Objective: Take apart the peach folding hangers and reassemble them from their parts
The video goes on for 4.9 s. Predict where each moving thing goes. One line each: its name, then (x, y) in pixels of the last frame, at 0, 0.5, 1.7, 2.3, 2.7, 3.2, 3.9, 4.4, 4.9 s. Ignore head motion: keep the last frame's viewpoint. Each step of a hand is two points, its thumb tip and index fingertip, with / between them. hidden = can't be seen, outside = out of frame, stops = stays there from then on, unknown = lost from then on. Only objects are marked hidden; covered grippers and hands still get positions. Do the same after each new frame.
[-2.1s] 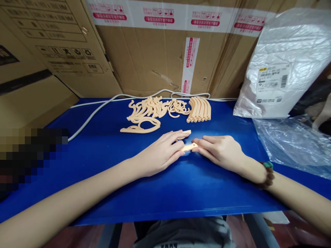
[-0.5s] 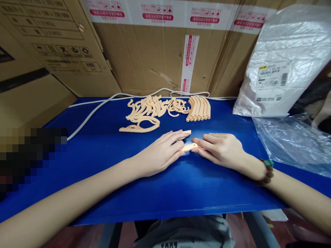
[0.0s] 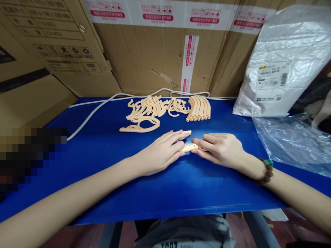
peach folding hanger: (189, 147) (189, 147) (190, 152) (181, 158) (182, 157) (183, 153) (180, 150) (181, 149) (185, 152)
left hand: (184, 153)/(186, 151) (183, 154)/(185, 151) (185, 157)/(185, 156) (181, 151)/(186, 140) (181, 149)/(185, 137) (180, 146)/(183, 135) (177, 141)/(181, 135) (171, 139)/(183, 134) (179, 159)/(188, 133)
right hand: (195, 150)/(195, 143) (195, 150)/(196, 144) (196, 156)/(201, 152) (197, 179)/(209, 163) (194, 180)/(202, 163) (192, 166)/(198, 149) (197, 157)/(188, 156) (197, 142)/(194, 141) (193, 171)/(182, 144)

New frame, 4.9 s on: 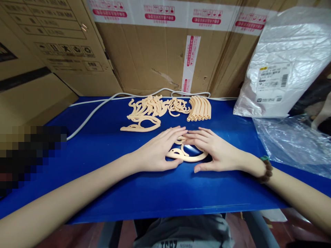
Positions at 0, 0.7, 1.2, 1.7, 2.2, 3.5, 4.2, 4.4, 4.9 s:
peach folding hanger: (186, 152) (161, 115) (144, 120) stops
left hand: (180, 159)/(189, 133) (159, 127)/(159, 98) (141, 128)/(145, 104) (139, 128)/(143, 107) (140, 131)/(143, 106) (140, 132)/(146, 105) stops
right hand: (193, 171)/(183, 144) (199, 138)/(198, 133) (200, 139)/(197, 135) stops

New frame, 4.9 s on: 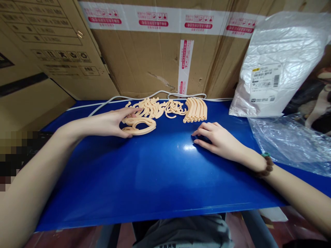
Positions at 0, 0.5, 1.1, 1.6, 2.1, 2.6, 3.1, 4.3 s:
left hand: (136, 133)/(141, 106) (129, 132)/(140, 109) (127, 131)/(138, 106) (127, 131)/(137, 106) (131, 132)/(136, 106) stops

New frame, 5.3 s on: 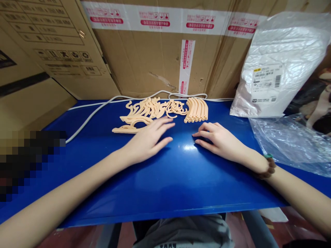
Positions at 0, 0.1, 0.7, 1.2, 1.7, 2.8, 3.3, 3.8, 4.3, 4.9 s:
peach hanger arm: hidden hidden hidden hidden (204, 109) (211, 108) (184, 146) (169, 133) (162, 140) (162, 140)
peach hanger arm: hidden hidden hidden hidden (206, 109) (213, 108) (189, 145) (199, 135) stops
left hand: (172, 138)/(175, 125) (176, 147)/(179, 131) unknown
right hand: (196, 142)/(193, 137) (196, 142)/(192, 137) (196, 143)/(191, 137) (196, 140)/(191, 135) (209, 110)/(211, 104) (209, 104)/(209, 98) (182, 142)/(179, 128) (193, 133)/(191, 127) (194, 134)/(192, 128) (190, 132)/(192, 127)

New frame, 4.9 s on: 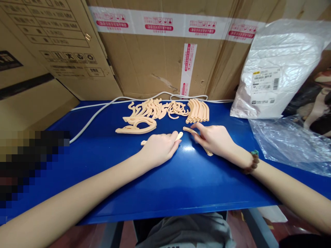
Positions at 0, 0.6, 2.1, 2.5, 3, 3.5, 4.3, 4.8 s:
peach hanger hook: hidden (174, 106) (198, 120) (196, 122) (196, 124) (196, 125) stops
left hand: (179, 141)/(174, 140) (178, 141)/(173, 141) (183, 140)/(183, 133) (185, 142)/(186, 138) (184, 142)/(188, 134) (184, 143)/(186, 134) (184, 142)/(186, 139) (185, 144)/(185, 138)
right hand: (193, 133)/(194, 128) (174, 101)/(175, 103) (195, 126)/(196, 125) (194, 129)/(193, 117) (193, 130)/(193, 119) (191, 131)/(193, 121) (192, 132)/(189, 117) (192, 134)/(189, 118)

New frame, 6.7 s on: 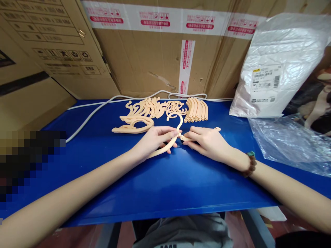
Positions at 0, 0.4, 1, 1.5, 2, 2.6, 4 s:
peach hanger arm: (163, 149) (162, 151) (163, 153) (163, 153) (156, 146) (156, 141) (168, 146)
peach hanger arm: (199, 136) (199, 136) (199, 138) (200, 139) (199, 140) (197, 132) (192, 126)
peach hanger hook: (178, 121) (180, 126) (178, 124) (179, 125) (185, 127) stops
left hand: (180, 132)/(182, 135) (181, 136)/(184, 138) (181, 138)/(181, 139) (181, 137)/(182, 140) (177, 141)/(178, 142) (180, 143)/(178, 138) (186, 154)/(184, 144)
right hand: (184, 142)/(186, 140) (184, 143)/(186, 140) (184, 145)/(183, 143) (183, 144)/(186, 145) (183, 146)/(184, 145) (184, 142)/(192, 126) (190, 134)/(193, 136)

